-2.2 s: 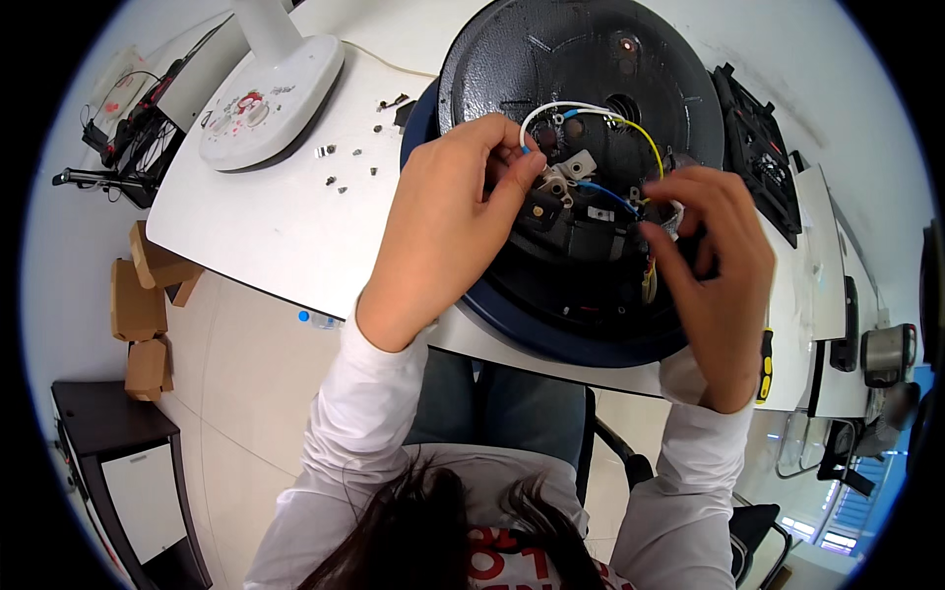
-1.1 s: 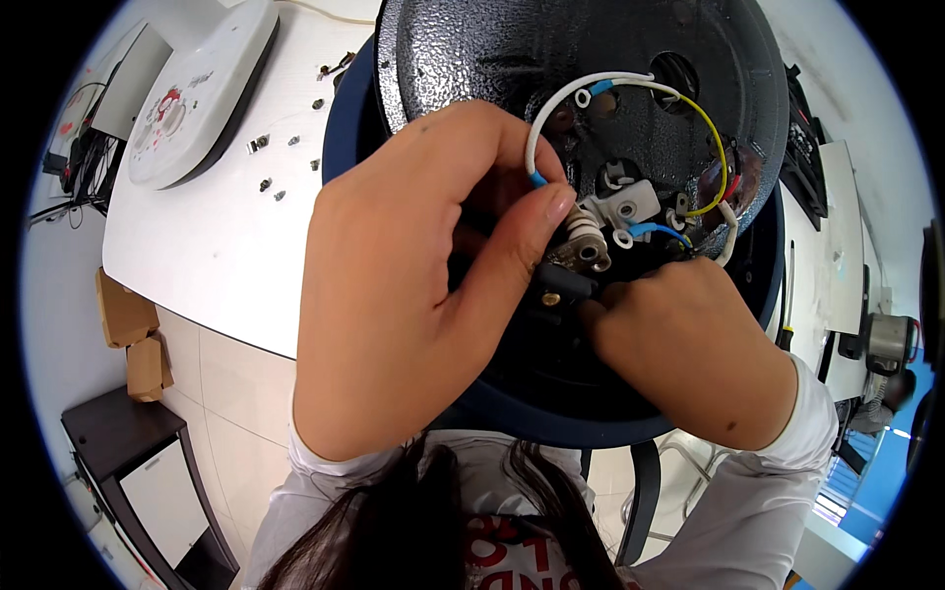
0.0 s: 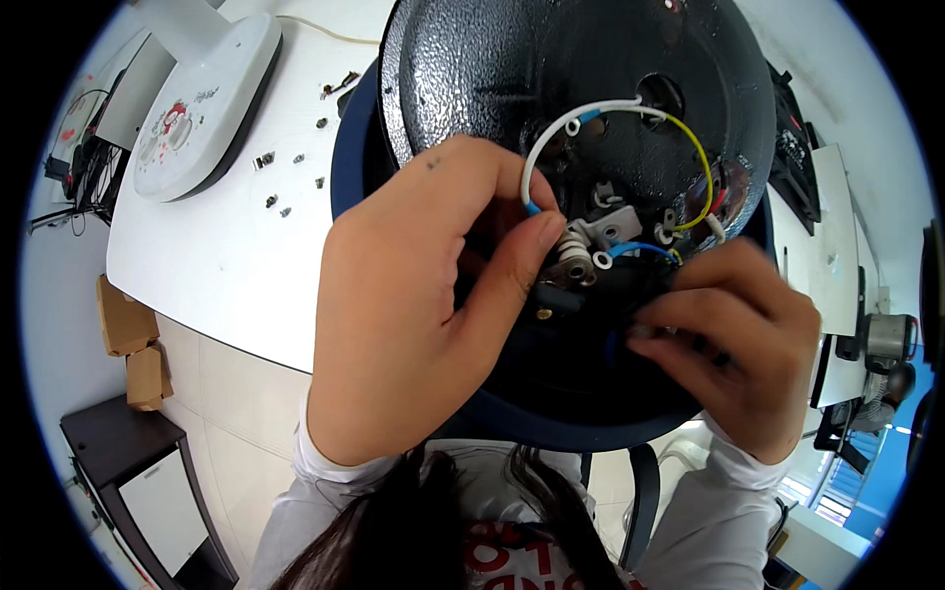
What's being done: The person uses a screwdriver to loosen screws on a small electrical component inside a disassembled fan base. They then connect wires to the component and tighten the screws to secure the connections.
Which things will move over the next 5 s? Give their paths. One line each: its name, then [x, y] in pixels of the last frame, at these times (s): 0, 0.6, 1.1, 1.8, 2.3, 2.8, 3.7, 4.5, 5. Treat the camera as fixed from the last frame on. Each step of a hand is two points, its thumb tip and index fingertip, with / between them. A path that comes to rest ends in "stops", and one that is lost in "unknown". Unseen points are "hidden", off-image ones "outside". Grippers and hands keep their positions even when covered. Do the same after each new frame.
metal and ceramic thermostat: [577, 249] [583, 226] [585, 224] [578, 219] [569, 222] [570, 221] [581, 228] [581, 226] [594, 225]
white wire with blue-sleeved ring terminal: [551, 130] [564, 111] [573, 100] [566, 102] [560, 100] [562, 102] [572, 105] [570, 100] [585, 101]
black wire with ring terminal: [672, 336] [669, 297] [697, 240] [618, 180] [602, 178] [593, 184] [596, 189] [600, 182] [614, 177]
left hand: [547, 217]/[534, 207] [541, 202]/[532, 197] [555, 202]/[532, 190] [556, 195]/[532, 186] [552, 194]/[528, 184] [550, 195]/[529, 189] [547, 213]/[541, 191] [554, 207]/[543, 191] [559, 213]/[560, 183]
right hand: [646, 338]/[660, 318] [677, 292]/[706, 249] [705, 251]/[705, 218] [627, 200]/[632, 169] [620, 194]/[618, 169] [606, 198]/[609, 164] [610, 200]/[612, 166] [616, 199]/[620, 170] [638, 192]/[629, 166]

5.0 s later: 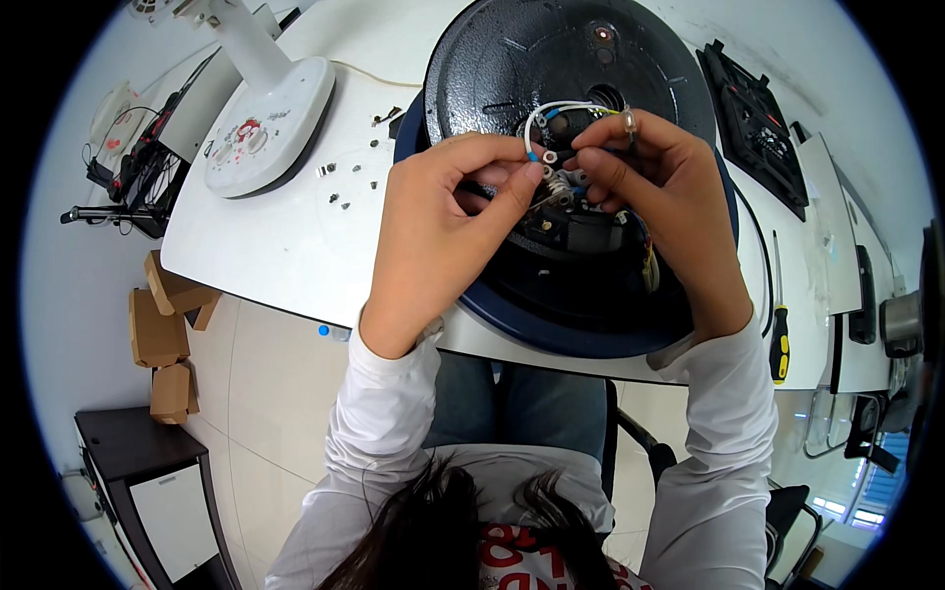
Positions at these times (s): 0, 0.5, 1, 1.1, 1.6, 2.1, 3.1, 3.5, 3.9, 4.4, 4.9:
metal and ceramic thermostat: [560, 186] [560, 186] [561, 200] [559, 200] [558, 197] [559, 194] [558, 201] [523, 189] [530, 195] [547, 196] [558, 185]
white wire with blue-sleeved ring terminal: [540, 109] [543, 111] [547, 118] [544, 118] [546, 119] [545, 116] [550, 126] [512, 124] [516, 125] [536, 128] [546, 118]
black wire with ring terminal: [567, 153] [569, 155] [567, 168] [564, 169] [565, 169] [565, 164] [564, 174] hidden hidden hidden hidden
small screw: hidden hidden hidden hidden hidden hidden hidden [747, 266] [747, 266] [731, 252] [704, 229]
left hand: [534, 178]/[535, 163] [530, 179]/[531, 164] [527, 184]/[528, 174] [526, 184]/[528, 173] [525, 183]/[527, 173] [523, 185]/[526, 174] [532, 193]/[530, 180] [502, 180]/[501, 172] [509, 185]/[507, 175] [526, 186]/[521, 172] [530, 172]/[529, 158]
right hand: [583, 159]/[577, 146] [583, 160]/[574, 146] [578, 176]/[574, 158] [577, 178]/[573, 161] [574, 177]/[572, 163] [574, 172]/[573, 157] [574, 185]/[572, 172] [592, 194]/[595, 130] [754, 273]/[757, 260] [741, 263]/[743, 260] [705, 241]/[713, 218]

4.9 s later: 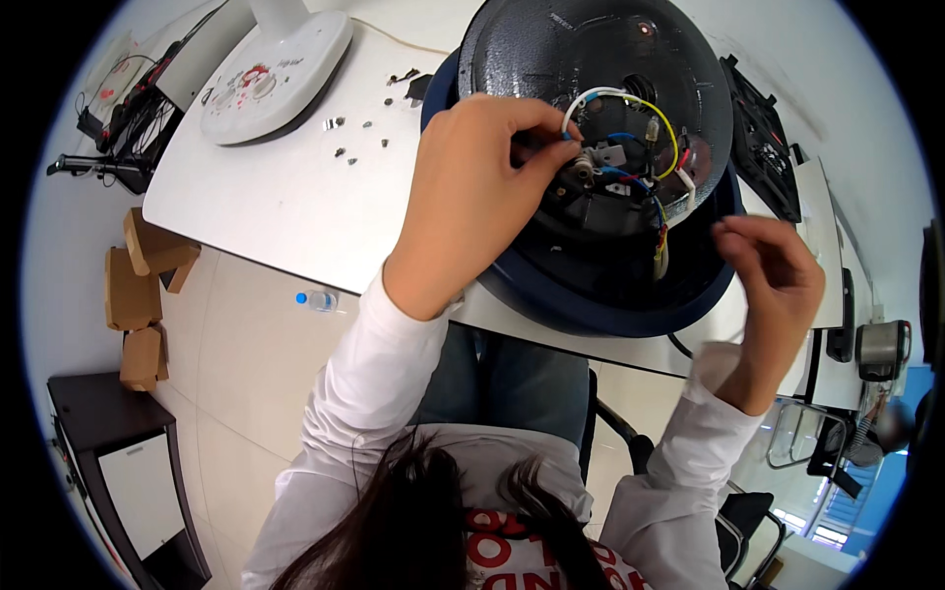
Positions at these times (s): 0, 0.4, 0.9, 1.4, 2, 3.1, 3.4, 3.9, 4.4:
small screw: [719, 226] [595, 154] [592, 157] [588, 157] [584, 163] hidden hidden hidden hidden
left hand: [558, 147]/[559, 133] [576, 149]/[572, 135] [575, 156]/[574, 142] [570, 160]/[572, 147] [564, 166]/[571, 149] [553, 163]/[558, 144] [555, 178]/[558, 157] [570, 170]/[563, 155] [557, 165]/[562, 150]
right hand: [717, 237]/[727, 217] [598, 165]/[614, 152] [595, 167]/[609, 153] [594, 175]/[607, 161] [587, 183]/[601, 163] [571, 171]/[593, 161] [574, 178]/[594, 169] [566, 177]/[589, 161] [563, 169]/[580, 146]

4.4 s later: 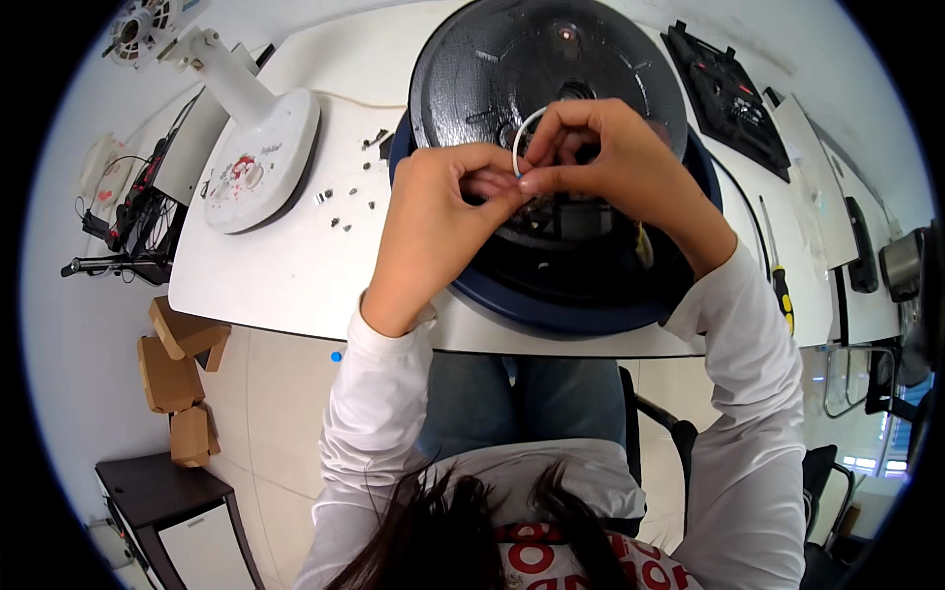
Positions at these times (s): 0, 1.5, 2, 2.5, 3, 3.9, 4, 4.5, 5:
yellow and black screwdriver: [777, 267] [777, 267] [777, 267] [777, 267] [781, 264] [748, 237] stops
small screw: hidden hidden [549, 187] hidden hidden [592, 172] stops
right hand: [524, 195]/[536, 169] [541, 202]/[546, 174] [565, 191]/[550, 174] [809, 223]/[803, 213] [788, 295]/[799, 285] [810, 279]/[810, 235] stops

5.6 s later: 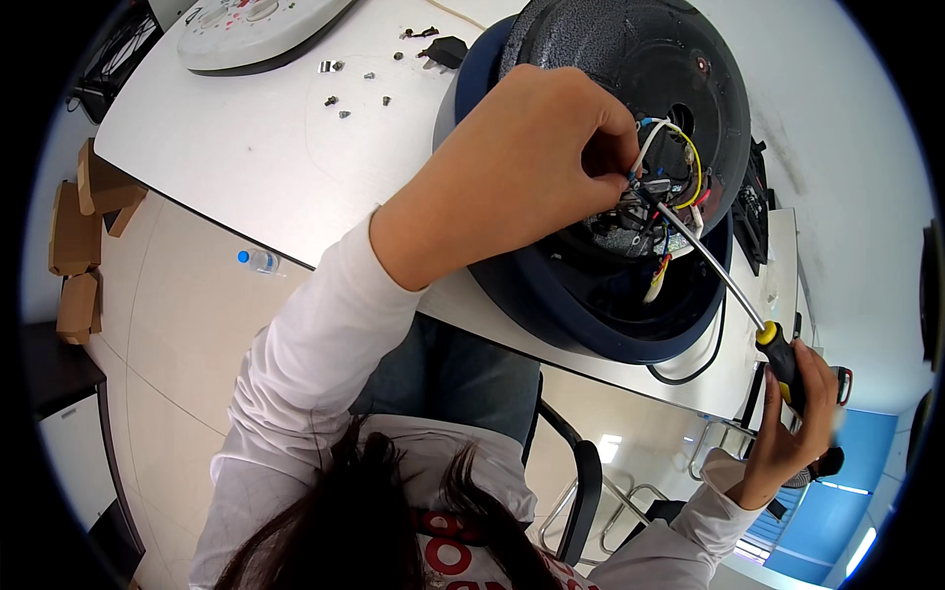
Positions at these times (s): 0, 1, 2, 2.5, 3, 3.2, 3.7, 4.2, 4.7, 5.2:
yellow and black screwdriver: [760, 326] [758, 345] [749, 346] [742, 355] [743, 366] [752, 371] [766, 368] [748, 362] [753, 353] [781, 351]
small screw: [638, 186] [628, 179] [620, 183] [619, 184] [622, 185] [617, 186] stops
right hand: [773, 375]/[798, 346] [786, 404]/[803, 380] [736, 414]/[789, 384] [724, 423]/[767, 395] [697, 417]/[752, 377] [708, 412]/[747, 382] [717, 408]/[755, 373] [694, 412]/[731, 377] [696, 410]/[726, 375] [721, 394]/[751, 366]

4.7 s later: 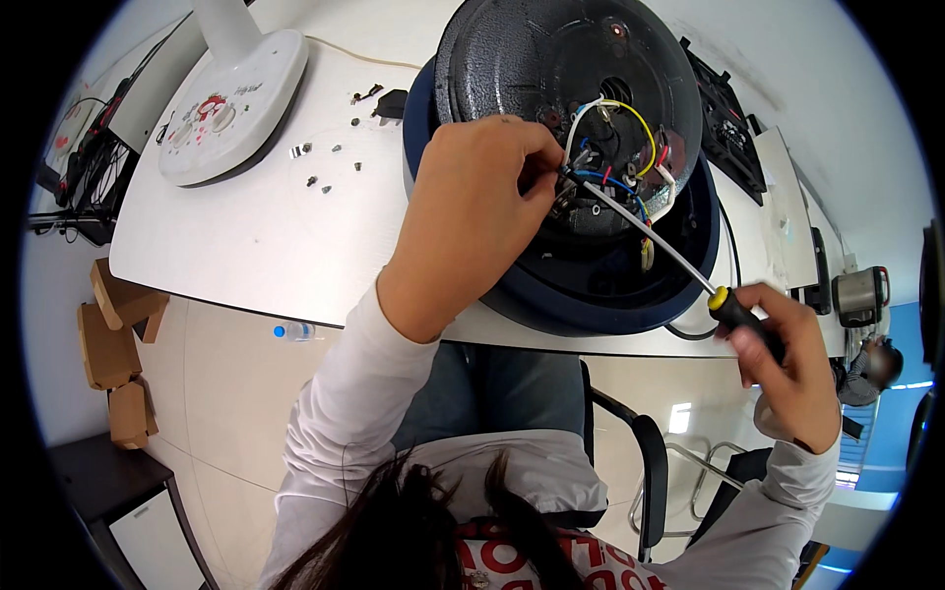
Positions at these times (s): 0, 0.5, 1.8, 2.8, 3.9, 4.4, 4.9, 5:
yellow and black screwdriver: [713, 292] [723, 282] [729, 286] [732, 282] [729, 280] [720, 273] [718, 273] [710, 282]
right hand: [715, 358]/[736, 317] [733, 337]/[756, 301] [749, 335]/[769, 307] [756, 357]/[779, 305] [756, 321]/[747, 291] [744, 318]/[741, 292] [745, 324]/[745, 301] [753, 314]/[729, 312]

